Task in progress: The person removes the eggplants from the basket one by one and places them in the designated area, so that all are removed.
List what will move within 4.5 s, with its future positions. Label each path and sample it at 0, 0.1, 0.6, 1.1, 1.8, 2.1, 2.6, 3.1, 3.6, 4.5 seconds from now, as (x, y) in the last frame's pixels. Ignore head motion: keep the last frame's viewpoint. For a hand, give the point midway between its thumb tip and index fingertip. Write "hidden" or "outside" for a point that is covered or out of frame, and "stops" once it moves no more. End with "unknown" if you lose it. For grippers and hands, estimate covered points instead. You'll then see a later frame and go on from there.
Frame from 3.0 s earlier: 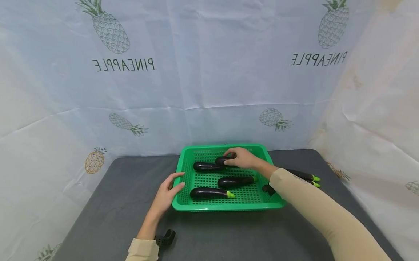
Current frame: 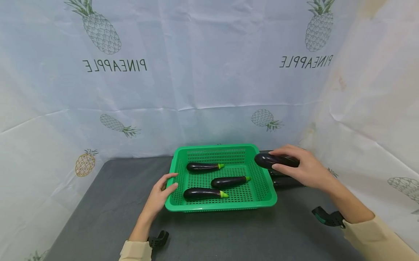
dark purple eggplant: hidden hidden (293, 169) (297, 179) (294, 189) (293, 193) (293, 193) (310, 192) stops
right hand: (273, 162) (278, 163) (289, 169) (292, 178) (288, 191) (286, 195) (286, 195) (290, 184) (282, 178) (266, 180)

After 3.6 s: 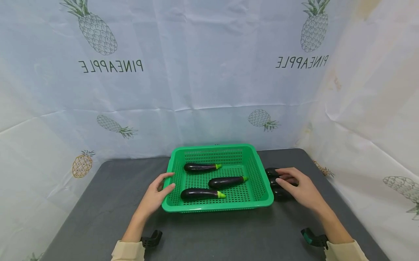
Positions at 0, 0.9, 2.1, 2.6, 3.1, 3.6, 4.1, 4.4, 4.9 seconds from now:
left hand: (173, 180) (176, 176) (206, 170) (223, 166) (233, 166) (237, 172) (237, 182) (237, 181) (235, 177)
right hand: (279, 178) (263, 180) (260, 182) stops

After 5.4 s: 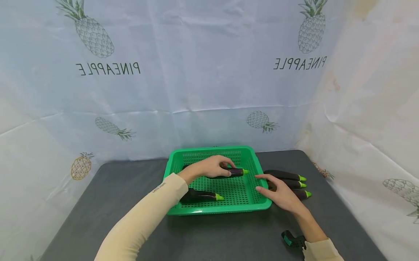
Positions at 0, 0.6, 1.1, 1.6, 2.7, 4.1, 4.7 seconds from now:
dark purple eggplant: (227, 173) (216, 163) (200, 160) (179, 157) (144, 165) (150, 178) (145, 178)
left hand: (234, 173) (219, 164) (202, 161) (181, 158) (145, 166) (152, 176) (153, 163)

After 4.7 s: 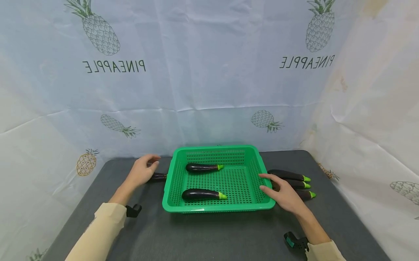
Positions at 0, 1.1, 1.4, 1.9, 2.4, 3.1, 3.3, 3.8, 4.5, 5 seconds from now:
left hand: (157, 161) (184, 164) (193, 169) (205, 167) (213, 159) (213, 159) (215, 161) (214, 168) (211, 174) (216, 174)

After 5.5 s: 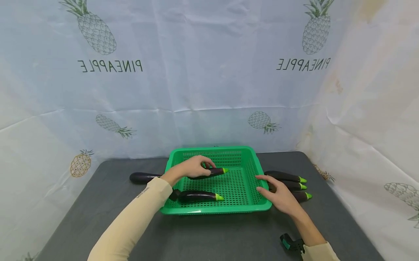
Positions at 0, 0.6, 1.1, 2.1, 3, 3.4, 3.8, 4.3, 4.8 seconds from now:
dark purple eggplant: (208, 173) (203, 168) (190, 166) (161, 162) (147, 176) (149, 181) (147, 186) (146, 187) (143, 191)
left hand: (213, 173) (207, 167) (193, 165) (161, 162) (146, 176) (148, 182) (150, 187) (150, 187) (148, 181)

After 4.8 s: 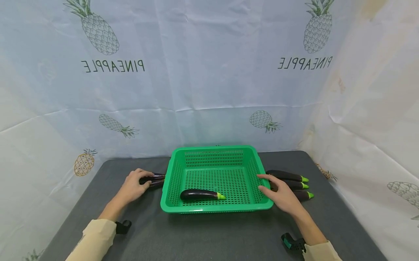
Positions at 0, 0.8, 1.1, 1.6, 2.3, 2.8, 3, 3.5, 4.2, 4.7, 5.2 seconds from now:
dark purple eggplant: (202, 195) (202, 195) (202, 195) (202, 195) (202, 195) (202, 195) (203, 195) (204, 194) (205, 186) (196, 184) (187, 179)
left hand: (150, 180) (163, 169) (174, 170) (193, 178) (209, 186) (211, 189) (211, 193) (211, 196) (211, 189) (202, 187) (192, 182)

